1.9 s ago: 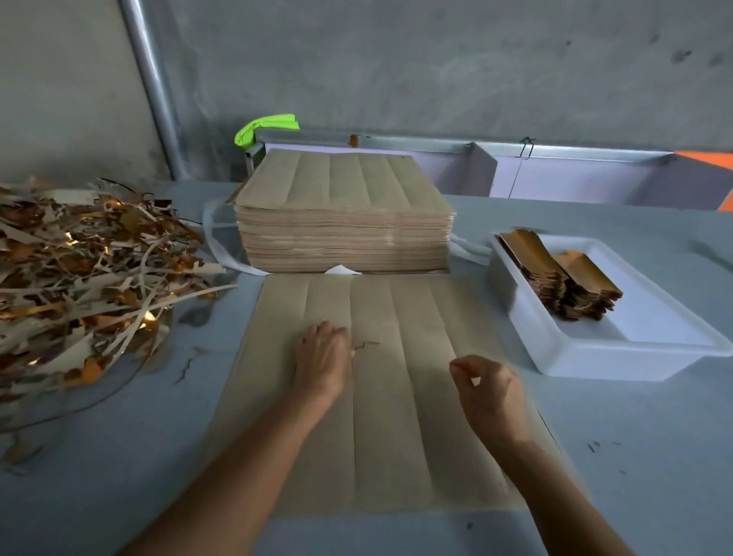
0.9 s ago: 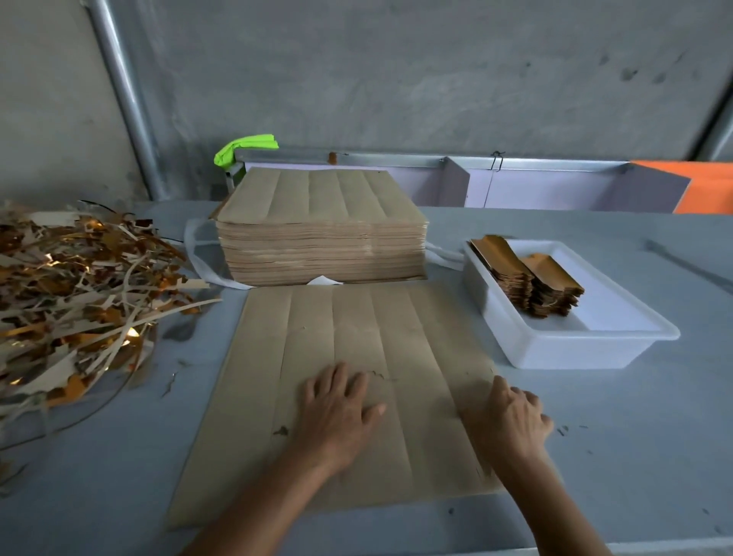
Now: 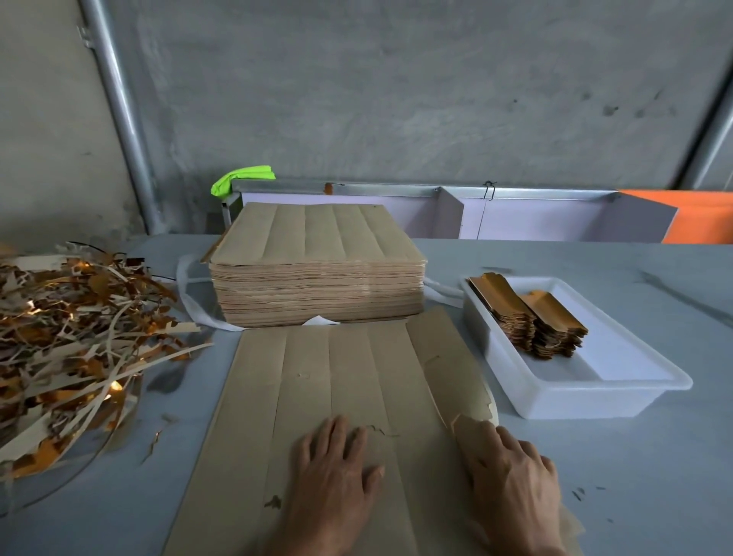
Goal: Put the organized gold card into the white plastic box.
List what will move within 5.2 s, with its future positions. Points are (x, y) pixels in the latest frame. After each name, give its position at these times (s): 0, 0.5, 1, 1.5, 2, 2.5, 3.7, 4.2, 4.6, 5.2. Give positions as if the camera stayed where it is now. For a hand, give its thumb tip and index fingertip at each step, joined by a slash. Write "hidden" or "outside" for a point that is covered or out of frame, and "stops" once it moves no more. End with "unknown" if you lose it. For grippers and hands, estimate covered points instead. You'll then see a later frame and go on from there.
die-cut gold-backed cardboard sheet: (389, 424) (436, 428) (435, 412) (445, 406) (435, 412) (419, 395) (403, 357) (407, 351) (398, 339) (400, 338)
bunch of gold cards with brown backs: hidden hidden hidden hidden hidden (494, 445) (407, 384) (411, 364) (409, 374) (405, 378)
left hand: (376, 497)/(359, 462) (376, 491)/(361, 458) (448, 422)/(442, 453) (451, 429)/(455, 428) (428, 420)/(433, 426) (407, 428)/(410, 433) (402, 419)/(411, 425) (403, 430)/(417, 434) (395, 375)/(400, 388) (391, 357)/(401, 382)
right hand: (468, 439)/(460, 415) (484, 452)/(476, 422) (425, 468)/(414, 463) (451, 449)/(448, 447) (445, 431)/(447, 446) (513, 445)/(507, 439) (405, 406)/(402, 399) (414, 378)/(412, 373) (402, 384)/(406, 360) (399, 391)/(400, 371)

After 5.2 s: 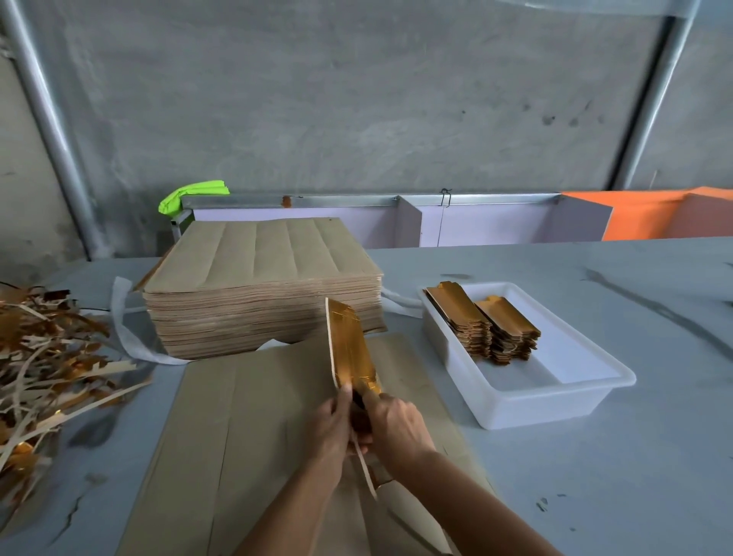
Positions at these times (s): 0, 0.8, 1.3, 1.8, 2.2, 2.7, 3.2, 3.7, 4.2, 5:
die-cut gold-backed cardboard sheet: (353, 361) (325, 359) (339, 338) (343, 328) (337, 343) (334, 338) (330, 316) (325, 352) (328, 357) (306, 359)
bunch of gold cards with brown backs: (363, 401) (412, 374) (351, 344) (348, 338) (360, 336) (367, 324) (356, 346) (389, 355) (366, 316) (358, 346)
left hand: (347, 380)/(359, 405) (328, 396)/(336, 399) (342, 362)/(353, 359) (343, 354)/(360, 356) (324, 355)/(340, 356) (317, 360)/(312, 347) (327, 328)/(320, 326) (270, 353)/(281, 349) (279, 378)/(290, 361) (277, 359)/(295, 371)
right hand: (358, 416)/(359, 394) (435, 370)/(425, 338) (351, 349)/(346, 333) (343, 367)/(340, 346) (375, 337)/(370, 334) (379, 331)/(379, 328) (350, 350)/(349, 338) (402, 350)/(400, 344) (380, 336)/(364, 310) (370, 337)/(366, 343)

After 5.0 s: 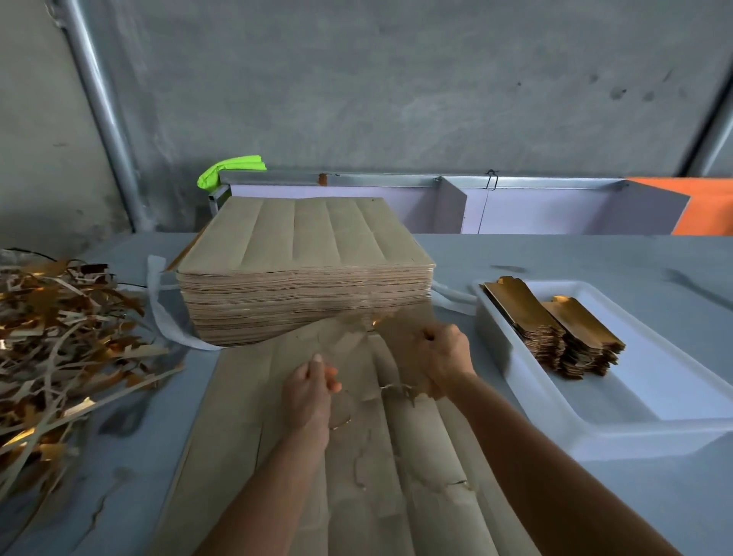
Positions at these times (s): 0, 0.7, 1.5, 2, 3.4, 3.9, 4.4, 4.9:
die-cut gold-backed cardboard sheet: (355, 367) (384, 481) (384, 481) (383, 470) (384, 500) (383, 500) (390, 503) (347, 458)
bunch of gold cards with brown backs: (407, 347) (481, 341) (536, 411) (524, 421) (504, 405) (554, 372) (552, 430) (558, 445)
left hand: (316, 356)/(335, 371) (355, 379)/(313, 342) (426, 419)/(411, 399) (202, 310)/(227, 315) (444, 532)/(364, 427) (409, 500)/(405, 488) (441, 536)/(413, 463) (293, 416)/(290, 417)
right hand: (421, 338)/(415, 344) (508, 337)/(510, 297) (548, 394)/(534, 376) (531, 410)/(521, 387) (527, 396)/(525, 386) (569, 368)/(567, 365) (592, 427)/(594, 353) (572, 436)/(556, 409)

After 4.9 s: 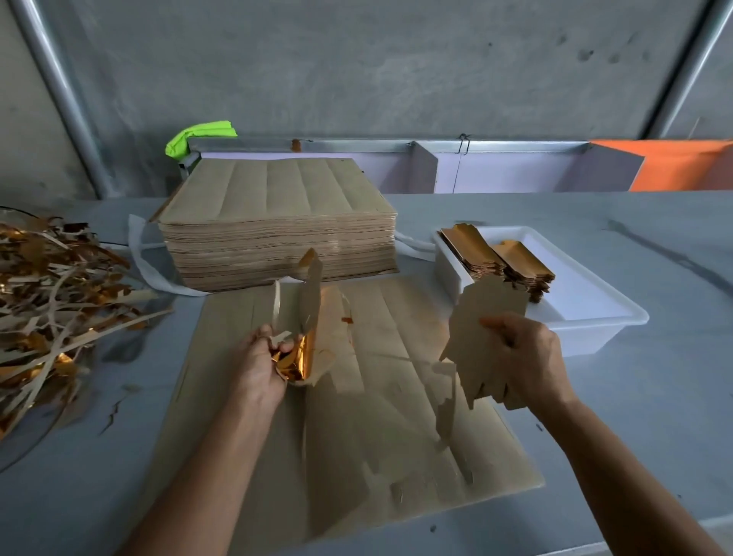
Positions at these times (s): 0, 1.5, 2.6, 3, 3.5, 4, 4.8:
die-cut gold-backed cardboard sheet: (321, 367) (328, 377) (321, 395) (334, 425) (325, 431) (294, 450) (332, 435)
bunch of gold cards with brown backs: (484, 340) (421, 411) (447, 384) (440, 367) (468, 362) (372, 448) (378, 444)
left hand: (274, 335)/(271, 332) (336, 334)/(363, 352) (381, 400)/(390, 406) (450, 470)/(430, 447) (249, 384)/(268, 427) (261, 409)/(297, 421) (362, 445)/(322, 433)
right hand: (494, 332)/(485, 315) (403, 359)/(400, 376) (459, 382)/(458, 357) (446, 355)/(462, 335) (486, 348)/(494, 290) (321, 383)/(350, 417) (356, 409)/(350, 420)

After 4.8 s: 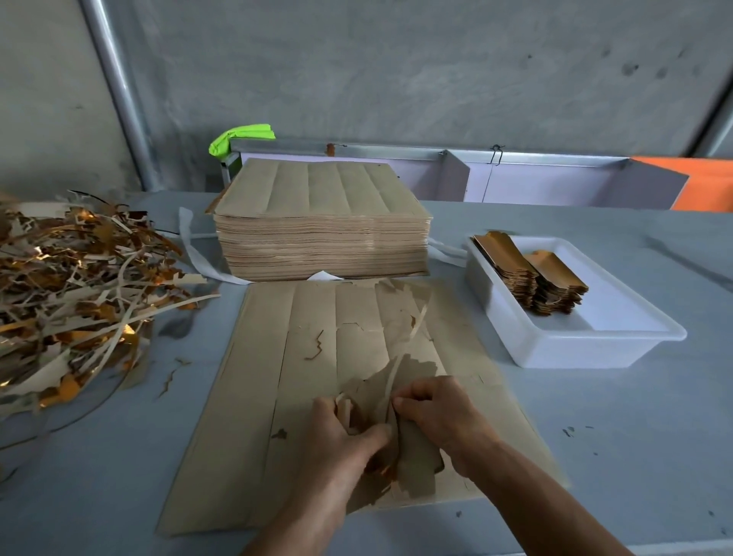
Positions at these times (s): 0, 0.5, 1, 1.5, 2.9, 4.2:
die-cut gold-backed cardboard sheet: (366, 418) (360, 425) (350, 422) (343, 401) (327, 366) (308, 366)
bunch of gold cards with brown backs: (410, 430) (400, 426) (409, 416) (485, 377) (372, 339) (470, 377)
left hand: (396, 428)/(358, 414) (353, 405)/(362, 417) (307, 376)/(325, 387) (291, 386)/(308, 393) (315, 350)/(303, 352) (336, 304)/(339, 306)
right hand: (390, 396)/(385, 405) (364, 397)/(377, 403) (404, 399)/(412, 411) (495, 366)/(502, 373) (365, 321)/(371, 313) (462, 359)/(461, 352)

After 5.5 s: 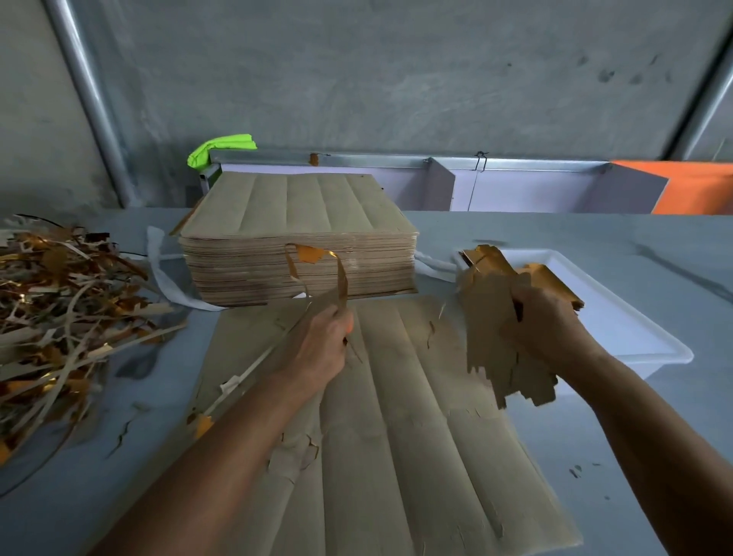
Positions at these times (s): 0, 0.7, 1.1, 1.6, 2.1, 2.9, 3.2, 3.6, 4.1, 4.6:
die-cut gold-backed cardboard sheet: (292, 395) (298, 391) (299, 388) (287, 397) (299, 391) (299, 394) (277, 396) (274, 407) (285, 425) (303, 392)
bunch of gold cards with brown backs: (504, 336) (404, 335) (400, 339) (391, 337) (383, 327) (402, 333) (434, 334) (456, 321) (429, 363) (425, 387)
left hand: (331, 334)/(343, 329) (396, 362)/(400, 334) (392, 366)/(391, 318) (372, 306)/(347, 283) (338, 263)/(332, 286) (357, 259)/(339, 278) (286, 235)/(283, 260) (291, 220)/(308, 231) (341, 304)/(317, 279) (360, 339)/(345, 302)
right hand: (507, 318)/(501, 308) (411, 324)/(403, 322) (388, 313)/(387, 326) (390, 322)/(386, 329) (396, 322)/(389, 325) (407, 318)/(402, 322) (439, 311)/(435, 311) (464, 305)/(469, 285) (438, 340)/(447, 317) (429, 360)/(443, 333)

